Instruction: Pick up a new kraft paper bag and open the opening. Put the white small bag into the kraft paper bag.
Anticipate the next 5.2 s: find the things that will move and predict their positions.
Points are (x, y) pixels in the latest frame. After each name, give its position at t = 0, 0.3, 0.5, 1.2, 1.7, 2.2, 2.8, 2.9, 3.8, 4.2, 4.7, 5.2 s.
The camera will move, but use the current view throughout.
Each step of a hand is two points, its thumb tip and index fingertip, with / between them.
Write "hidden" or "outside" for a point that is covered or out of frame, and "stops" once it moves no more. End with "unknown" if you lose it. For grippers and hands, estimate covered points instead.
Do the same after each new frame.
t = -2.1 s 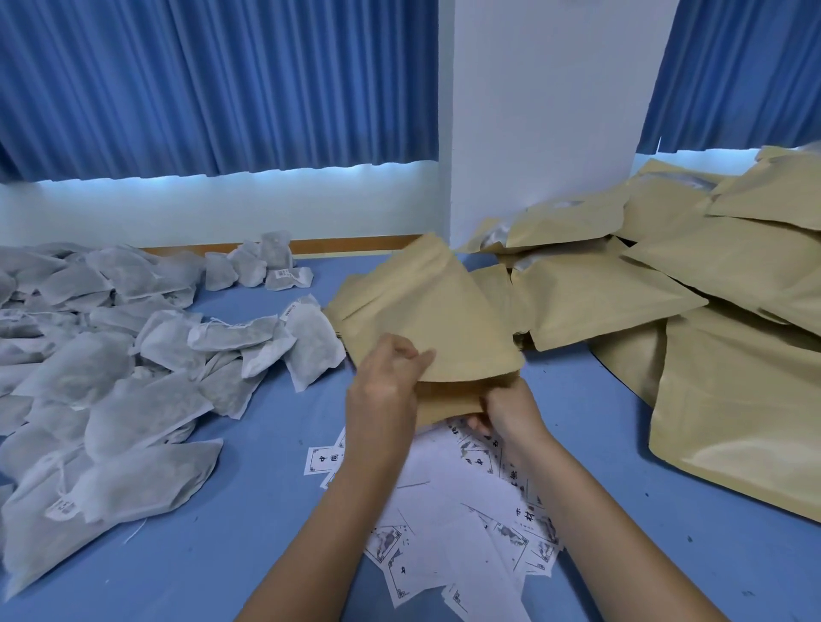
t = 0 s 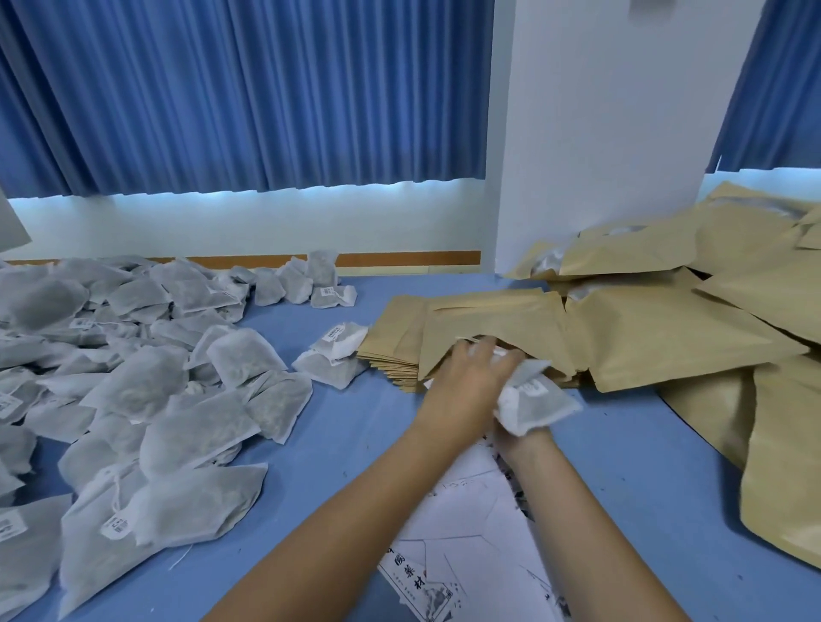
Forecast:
kraft paper bag: hidden (504, 327) (475, 326) (479, 339) (480, 341) (475, 345) (487, 338) (492, 335) (561, 332) (565, 331) (548, 337) (540, 347)
white sachet: (526, 395) (530, 370) (511, 352) (492, 355) (492, 355) (492, 355) (492, 355) (492, 355) hidden hidden hidden hidden
white sachet: (328, 363) (328, 363) (328, 363) (328, 363) (340, 355) (377, 397) (392, 406) (408, 424) (595, 359) stops
printed paper card: hidden hidden hidden hidden hidden hidden hidden hidden hidden hidden (433, 416) (432, 364)
left hand: (488, 395)/(518, 352) (490, 366)/(489, 349) (493, 336)/(481, 320) (365, 333)/(366, 314) (359, 376)/(339, 378) (399, 413)/(387, 376) (406, 420)/(409, 376) (426, 429)/(435, 382) (517, 332)/(511, 361) (429, 381)/(453, 349) (423, 449)/(414, 415) (419, 378)/(418, 376)

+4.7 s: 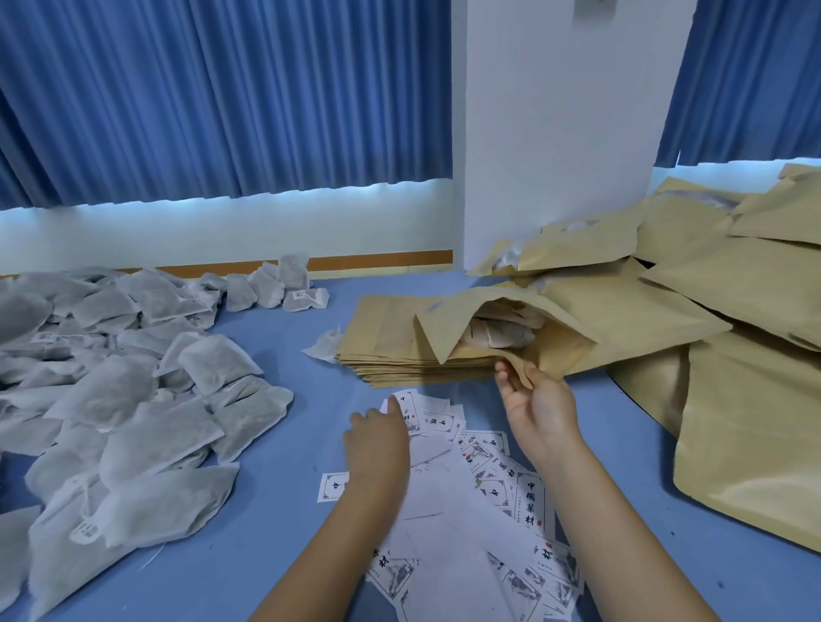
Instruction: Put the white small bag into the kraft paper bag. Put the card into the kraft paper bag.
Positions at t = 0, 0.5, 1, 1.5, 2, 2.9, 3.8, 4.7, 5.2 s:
kraft paper bag: (503, 327) (494, 338) (483, 336) (485, 337) (476, 343) (472, 360) (438, 364) (443, 365) (455, 368)
printed paper card: (400, 408) (389, 356) (502, 366) hidden hidden hidden hidden hidden hidden
left hand: (391, 440)/(382, 408) (377, 370)/(377, 368) (492, 357)/(504, 349) (478, 413)/(493, 382) (474, 357)/(466, 345) (467, 389)/(491, 418) (429, 394)/(424, 389) (435, 397)/(434, 393) (449, 407)/(449, 409)
right hand: (517, 365)/(515, 349) (509, 377)/(503, 360) (500, 381)/(494, 361) (500, 394)/(503, 386) (488, 395)/(482, 381) (506, 380)/(494, 371) (513, 399)/(511, 402) (472, 398)/(483, 410) (470, 409)/(485, 413)

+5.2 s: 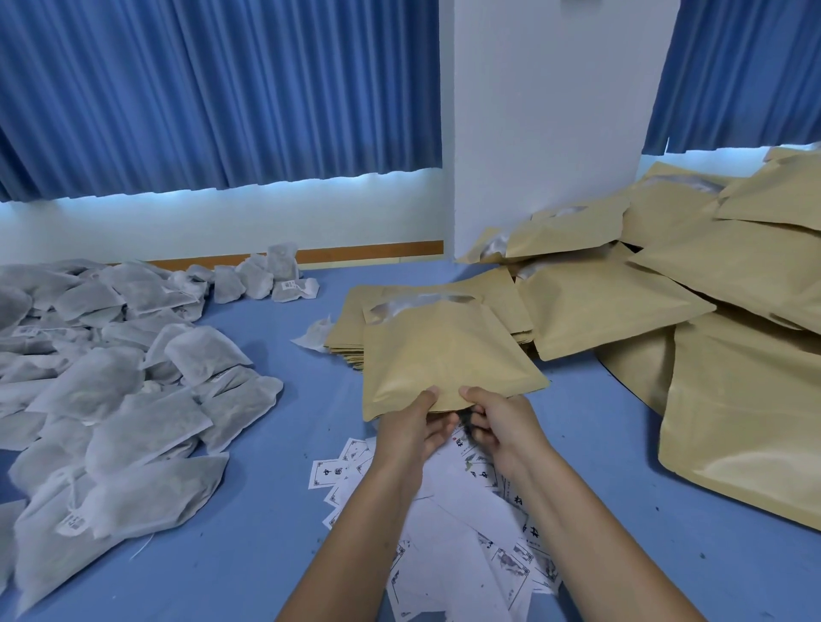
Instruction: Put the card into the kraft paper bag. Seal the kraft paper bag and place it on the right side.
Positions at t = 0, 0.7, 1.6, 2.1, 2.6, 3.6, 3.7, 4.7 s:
kraft paper bag: (443, 351) (458, 348) (473, 316) outside outside outside outside hidden
kraft paper bag: (481, 292) (481, 292) (481, 292) (481, 292) (481, 292) (442, 309) (430, 308) (387, 342)
left hand: (439, 391)/(438, 393) (413, 387)/(426, 397) (408, 354)/(421, 324) (632, 300)/(645, 290) outside (460, 361)/(451, 353) (428, 363)/(436, 361) (425, 384)/(432, 376)
right hand: (460, 393)/(474, 397) (452, 394)/(467, 398) (516, 359)/(516, 368) (793, 347)/(795, 357) outside (529, 359)/(518, 349) (520, 351)/(516, 358) (444, 378)/(425, 381)

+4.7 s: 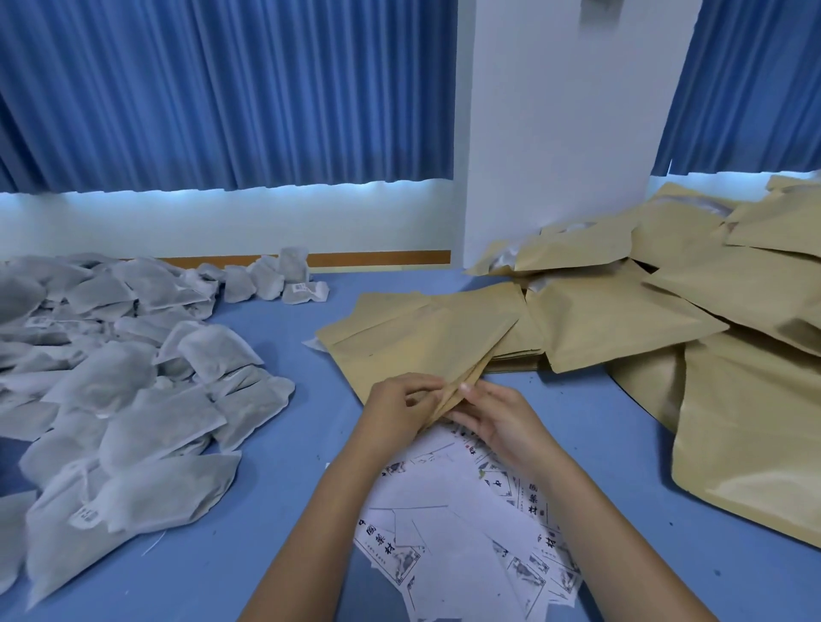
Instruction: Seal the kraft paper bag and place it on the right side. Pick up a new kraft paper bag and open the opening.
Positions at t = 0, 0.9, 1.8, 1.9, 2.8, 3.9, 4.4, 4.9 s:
kraft paper bag: (417, 346) (416, 345) (409, 338) (406, 345) (355, 353) (408, 338) (429, 347) (442, 342)
bunch of white sachets: (164, 458) (164, 458) (164, 458) (164, 458) (203, 434) (254, 393) (402, 318) (438, 362)
left hand: (441, 390)/(448, 383) (410, 384)/(420, 399) (373, 386)/(406, 370) (370, 383)/(406, 365) (241, 435)/(219, 415) (267, 368)/(263, 377) (399, 316)/(404, 303) (430, 382)/(436, 366)
right hand: (460, 385)/(441, 388) (448, 401)/(429, 387) (493, 414)/(455, 363) (487, 413)/(451, 363) (417, 399)/(419, 386) (447, 372)/(441, 366) (435, 367)/(434, 350) (434, 376)/(445, 361)

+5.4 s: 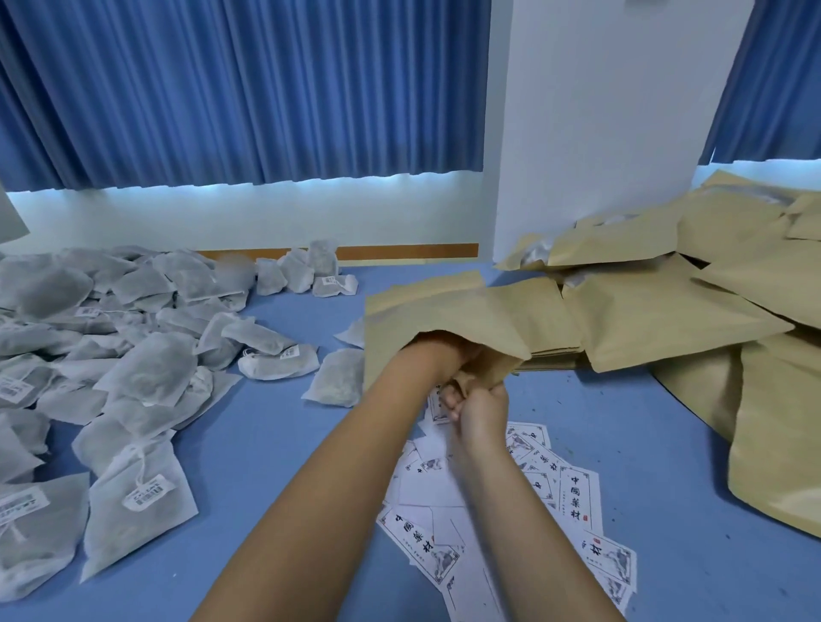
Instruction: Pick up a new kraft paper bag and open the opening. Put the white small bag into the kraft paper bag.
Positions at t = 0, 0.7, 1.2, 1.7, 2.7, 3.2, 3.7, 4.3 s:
kraft paper bag: (443, 327) (471, 339) (471, 334) (469, 332) (494, 323) (529, 331) (543, 329) (512, 334)
white sachet: (336, 378) (347, 319) (367, 349) (390, 417) (476, 376) (523, 353) (523, 353) hidden
printed paper card: hidden hidden hidden hidden hidden (503, 401) (523, 402) (541, 362)
left hand: (468, 342)/(462, 336) (330, 341)/(327, 306) (378, 370)/(359, 349) (395, 429)/(371, 408) (496, 338)/(489, 318) (505, 403)/(504, 399) (500, 385)/(509, 407) (517, 359)/(517, 342)
right hand: (454, 382)/(465, 375) (478, 374)/(478, 365) (483, 374)/(476, 366) (484, 368)/(477, 360) (511, 397)/(502, 362) (547, 388)/(540, 376) (548, 394)/(548, 373) (533, 398)/(533, 384)

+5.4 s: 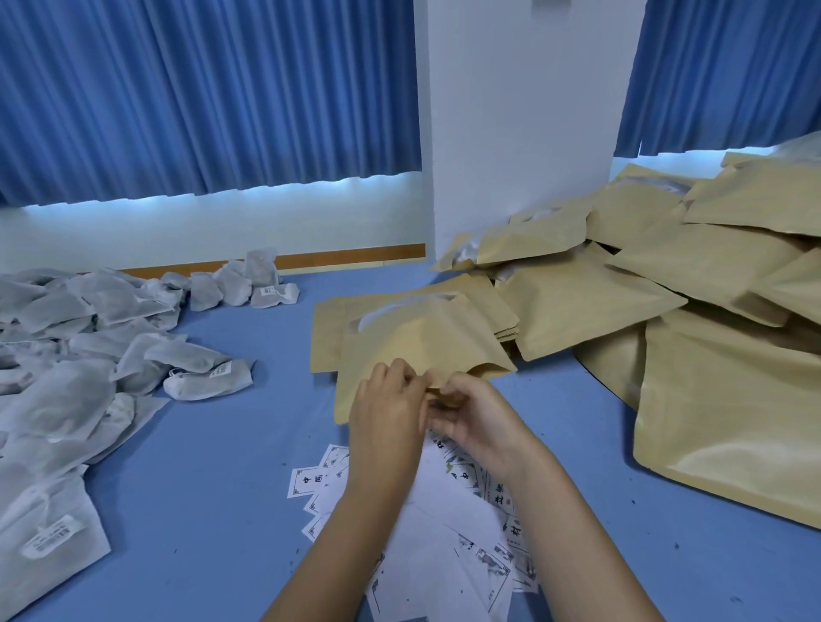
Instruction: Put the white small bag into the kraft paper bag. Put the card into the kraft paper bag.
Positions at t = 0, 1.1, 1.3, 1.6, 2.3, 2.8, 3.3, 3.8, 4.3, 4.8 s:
kraft paper bag: (417, 349) (413, 352) (413, 356) (411, 357) (404, 360) (414, 362) (436, 352) (432, 353) (422, 354) (438, 332)
left hand: (413, 404)/(426, 381) (383, 381)/(386, 377) (386, 384)/(388, 378) (388, 385)/(390, 382) (403, 395)/(401, 390) (408, 394)/(405, 392) (398, 395)/(403, 402) (387, 395)/(403, 411) (363, 395)/(393, 417) (366, 380)/(388, 364)
right hand: (437, 389)/(422, 386) (486, 368)/(480, 377) (466, 371)/(465, 383) (451, 380)/(452, 385) (436, 384)/(436, 392) (426, 395)/(435, 398) (433, 387)/(442, 394) (428, 390)/(427, 395) (475, 379)/(470, 387) (508, 379)/(496, 372)

